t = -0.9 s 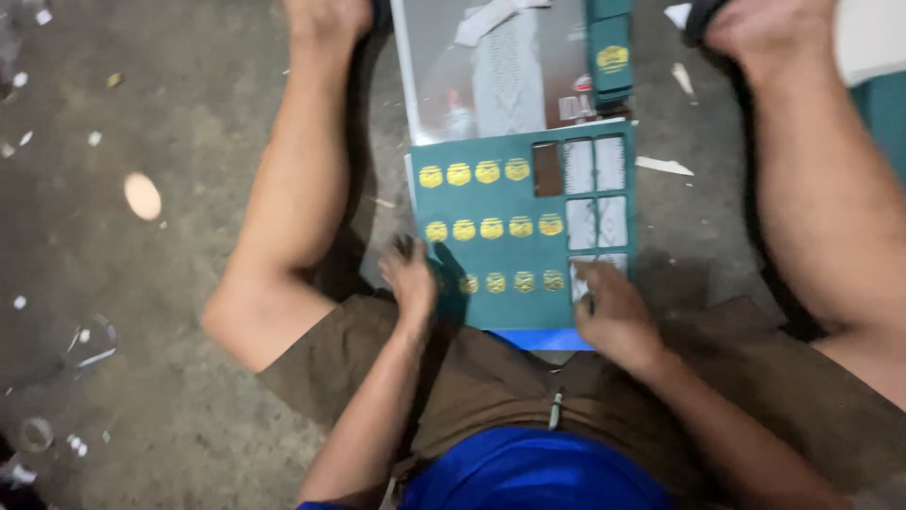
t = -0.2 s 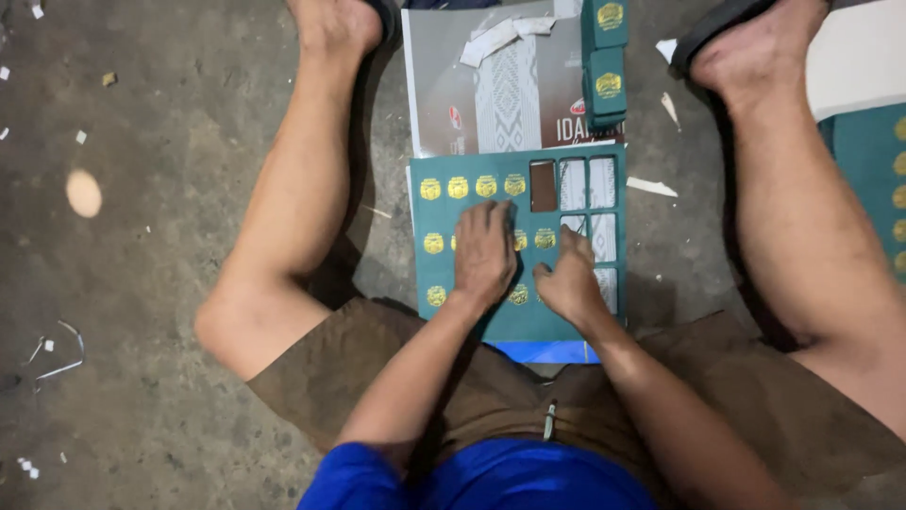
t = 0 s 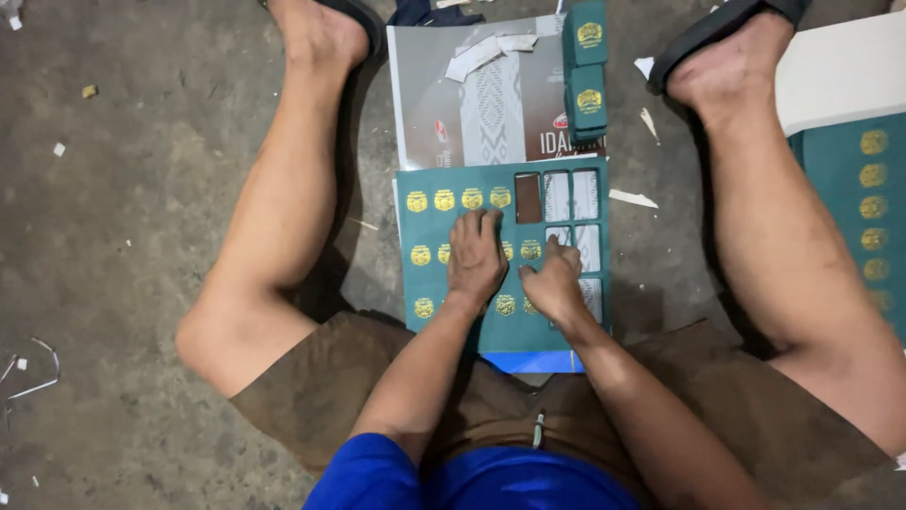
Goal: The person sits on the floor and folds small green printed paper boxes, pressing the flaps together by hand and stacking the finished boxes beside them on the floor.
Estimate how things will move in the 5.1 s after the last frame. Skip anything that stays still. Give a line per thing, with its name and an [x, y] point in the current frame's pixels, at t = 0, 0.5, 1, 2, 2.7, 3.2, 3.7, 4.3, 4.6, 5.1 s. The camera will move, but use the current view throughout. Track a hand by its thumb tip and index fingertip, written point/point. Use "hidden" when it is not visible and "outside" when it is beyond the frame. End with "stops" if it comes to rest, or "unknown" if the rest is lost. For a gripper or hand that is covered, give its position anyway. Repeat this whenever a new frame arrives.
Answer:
small stack of green cards with gold emblem: [531, 249] [531, 249] [531, 249] [531, 249] [514, 251] [532, 235] [519, 249] [558, 262] [623, 301] [687, 336]
left hand: [494, 240]/[497, 211] [491, 238]/[492, 220] [495, 241]/[496, 214] [492, 252]/[498, 206] [488, 247]/[496, 202] [525, 229]/[502, 228] [516, 233]/[510, 235] [528, 227]/[530, 225] [535, 262]/[536, 256] [565, 296]/[552, 229]
right hand: [523, 268]/[558, 233] [534, 256]/[542, 252] [538, 225]/[552, 209] [533, 216]/[535, 227] [522, 218]/[518, 230] [528, 206]/[522, 218] [526, 211]/[517, 231] [535, 258]/[555, 226] [576, 273]/[596, 233] [560, 296]/[592, 240]

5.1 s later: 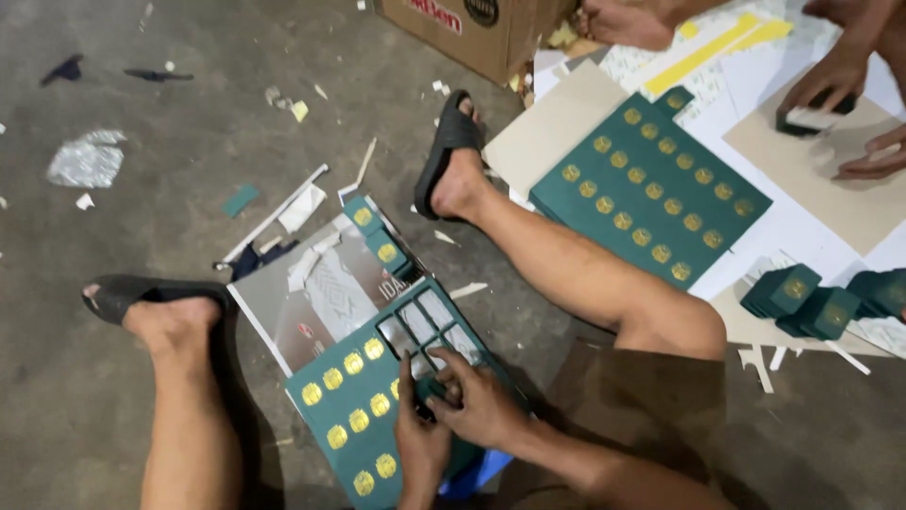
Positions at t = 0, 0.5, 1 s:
small stack of green cards with gold emblem: [430, 391] [448, 428] [467, 434]
left hand: [446, 402]/[404, 358] [422, 402]/[437, 404] [430, 411]/[470, 430]
right hand: [435, 406]/[432, 349] [458, 442]/[449, 415] [468, 422]/[464, 416]

